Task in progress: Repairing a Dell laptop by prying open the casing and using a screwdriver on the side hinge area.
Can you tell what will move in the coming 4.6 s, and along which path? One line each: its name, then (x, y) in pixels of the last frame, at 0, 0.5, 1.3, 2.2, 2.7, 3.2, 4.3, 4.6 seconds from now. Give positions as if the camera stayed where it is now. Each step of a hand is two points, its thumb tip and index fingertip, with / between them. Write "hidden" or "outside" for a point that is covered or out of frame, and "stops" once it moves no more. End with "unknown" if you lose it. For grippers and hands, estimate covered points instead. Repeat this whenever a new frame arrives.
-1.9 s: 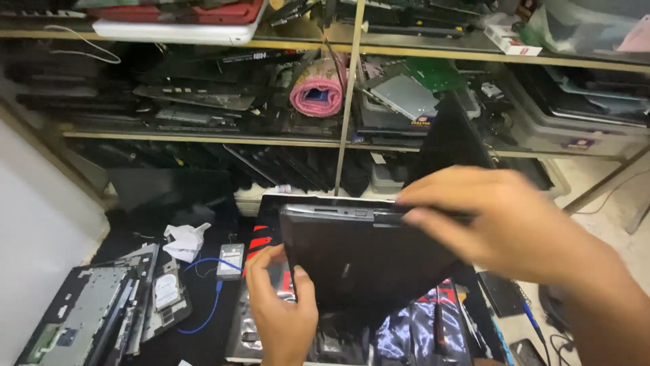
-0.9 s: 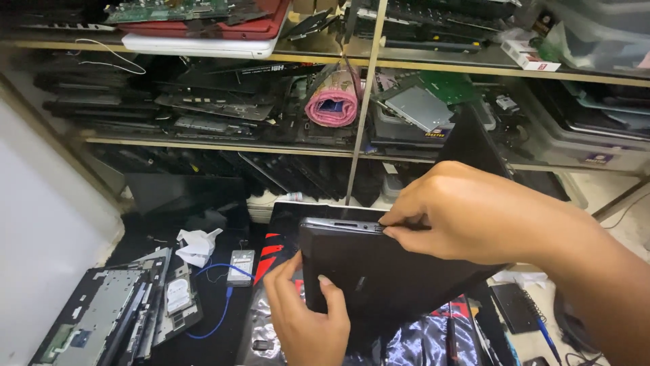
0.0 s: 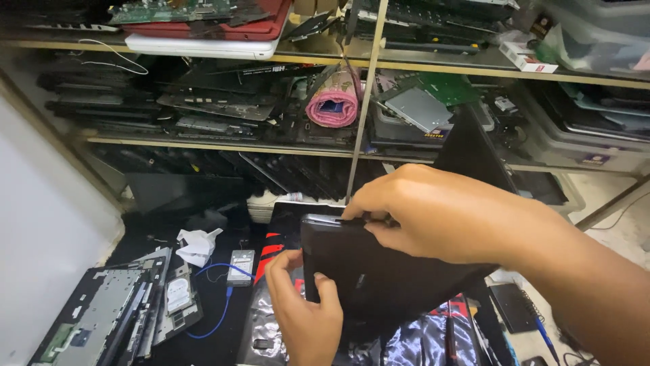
black Dell laptop: (401, 259) (397, 266) (397, 262) (418, 246) stops
left hand: (317, 279)/(301, 256) (315, 272)/(301, 254) (306, 273)/(299, 255) (311, 282)/(300, 262) (315, 285)/(298, 263) (314, 285)/(299, 263) (323, 289)/(300, 265) (327, 290)/(300, 264)
right hand: (377, 227)/(354, 225) (375, 232)/(343, 232) (388, 221)/(352, 233) (529, 218)/(505, 203) (535, 212)/(513, 194) (539, 210)/(528, 182) (531, 208)/(493, 217) (532, 209)/(497, 218)

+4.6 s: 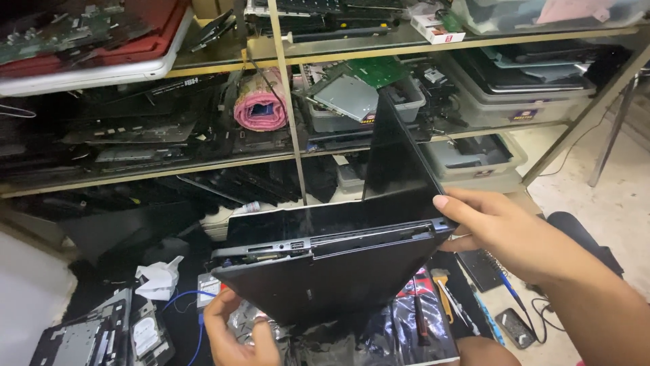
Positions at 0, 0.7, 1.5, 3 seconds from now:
black Dell laptop: (347, 249) (359, 248) (411, 260) (399, 273)
left hand: (268, 313)/(235, 293) (249, 294)/(243, 286) (373, 290)/(354, 285) outside/(217, 354)
right hand: (439, 197)/(416, 207) (446, 193)/(423, 211) (503, 238)/(491, 249) (522, 266)/(499, 260)

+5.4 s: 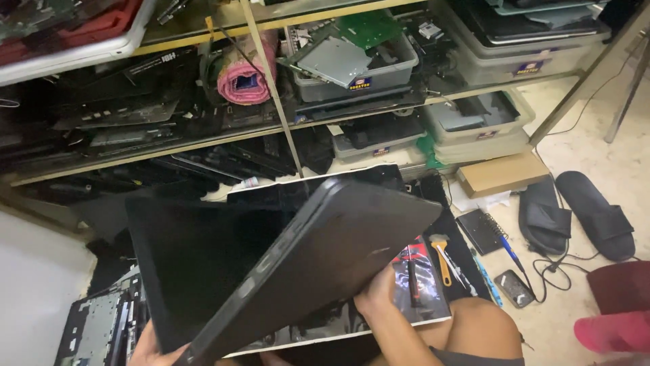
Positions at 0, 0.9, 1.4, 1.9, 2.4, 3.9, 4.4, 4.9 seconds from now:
black Dell laptop: (284, 264) (284, 262) (300, 245) (318, 239) (330, 233) (340, 232) (334, 235) (332, 237)
red and black screwdriver: (413, 281) hidden hidden hidden (426, 229) (453, 266) (425, 273) (419, 271)
left hand: (204, 336)/(197, 301) (203, 321)/(173, 263) (229, 300)/(184, 244) (257, 277)/(215, 204) (243, 255)/(196, 191) (313, 257)/(300, 236) (318, 255)/(300, 240) (318, 254)/(300, 243)
right hand: (366, 253)/(351, 251) (392, 255)/(384, 255) (437, 272)/(437, 260) (441, 224)/(428, 208) (411, 248)/(403, 241) (398, 253)/(408, 251) (386, 258)/(392, 258) (383, 254)/(387, 253)

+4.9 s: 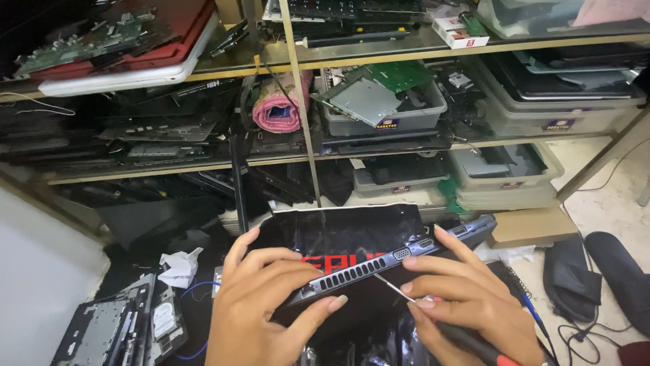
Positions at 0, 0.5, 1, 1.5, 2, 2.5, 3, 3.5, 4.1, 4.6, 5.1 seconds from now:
black Dell laptop: (361, 280) (358, 280) (359, 281) (360, 280) (347, 286) (341, 287) (341, 284) (338, 283) (339, 290) (319, 293) (325, 287)
red and black screwdriver: (462, 337) (474, 331) (497, 296) (493, 269) (439, 338) (427, 341) (407, 344) (405, 342) (456, 264) (383, 359) (393, 346)
left hand: (344, 296)/(326, 281) (344, 297)/(326, 283) (343, 298)/(327, 281) (342, 300)/(327, 281) (334, 305)/(314, 285) (331, 305)/(310, 285) (330, 303)/(311, 283) (330, 304)/(313, 282) (326, 317)/(311, 289) (293, 335)/(266, 302) (293, 334)/(267, 305)
right hand: (413, 306)/(421, 307) (411, 298)/(417, 302) (416, 283)/(425, 298) (414, 278)/(421, 287) (387, 303)/(398, 319) (382, 305)/(391, 321) (371, 315)/(376, 320) (360, 305)/(365, 317) (373, 285)/(381, 293) (346, 325)/(351, 338) (350, 317)/(353, 322)

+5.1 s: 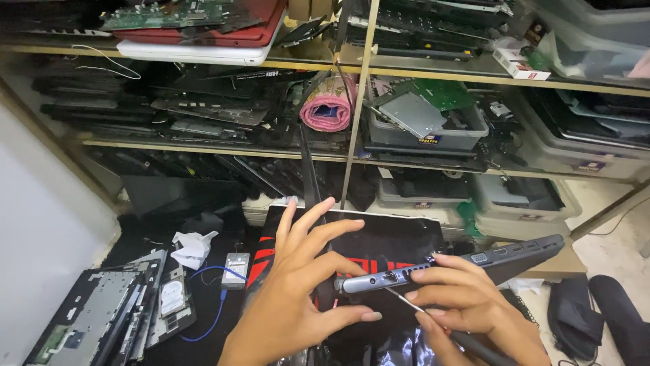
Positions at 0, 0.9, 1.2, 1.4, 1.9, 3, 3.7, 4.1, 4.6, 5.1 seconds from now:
black Dell laptop: (406, 278) (400, 283) (396, 285) (393, 286) (382, 288) (369, 288) (380, 286) (386, 285) (386, 282) (398, 283)
red and black screwdriver: (469, 343) (493, 297) (501, 261) (486, 344) (439, 357) (469, 315) outside (444, 358) (425, 354) (516, 349)
left hand: (379, 317)/(357, 286) (378, 318)/(356, 291) (377, 321)/(359, 289) (370, 327)/(359, 286) (354, 315)/(350, 283) (351, 312)/(344, 289) (352, 312)/(346, 288) (354, 312)/(348, 290) (352, 316)/(346, 294) (361, 311)/(349, 289)
right hand: (418, 312)/(430, 315) (415, 290)/(413, 305) (409, 284)/(426, 300) (413, 300)/(422, 331) (393, 322)/(402, 327) (381, 306)/(385, 318) (398, 328)/(404, 339) (396, 317)/(408, 337) (397, 328)/(391, 321) (463, 310)/(463, 308)

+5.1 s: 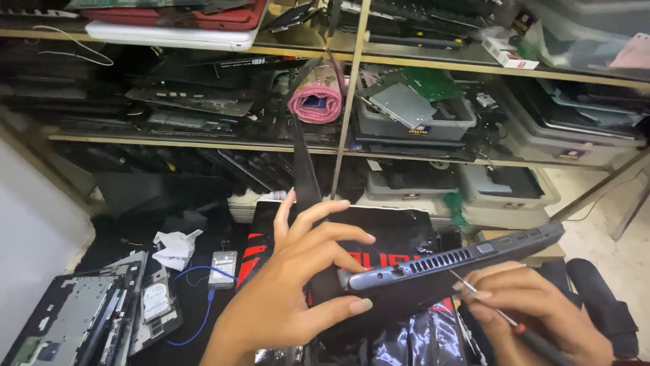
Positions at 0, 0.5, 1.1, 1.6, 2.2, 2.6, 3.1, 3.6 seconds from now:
red and black screwdriver: (528, 336) (509, 351) (510, 336) (498, 336) (482, 343) (485, 335) (481, 340) (482, 333)
right hand: (471, 299)/(472, 296) (453, 321)/(458, 315) (452, 315)/(451, 306) (449, 319)/(458, 310) (438, 327)/(450, 319) (442, 307)/(459, 314) (431, 313)/(447, 311) (444, 316)/(442, 306)

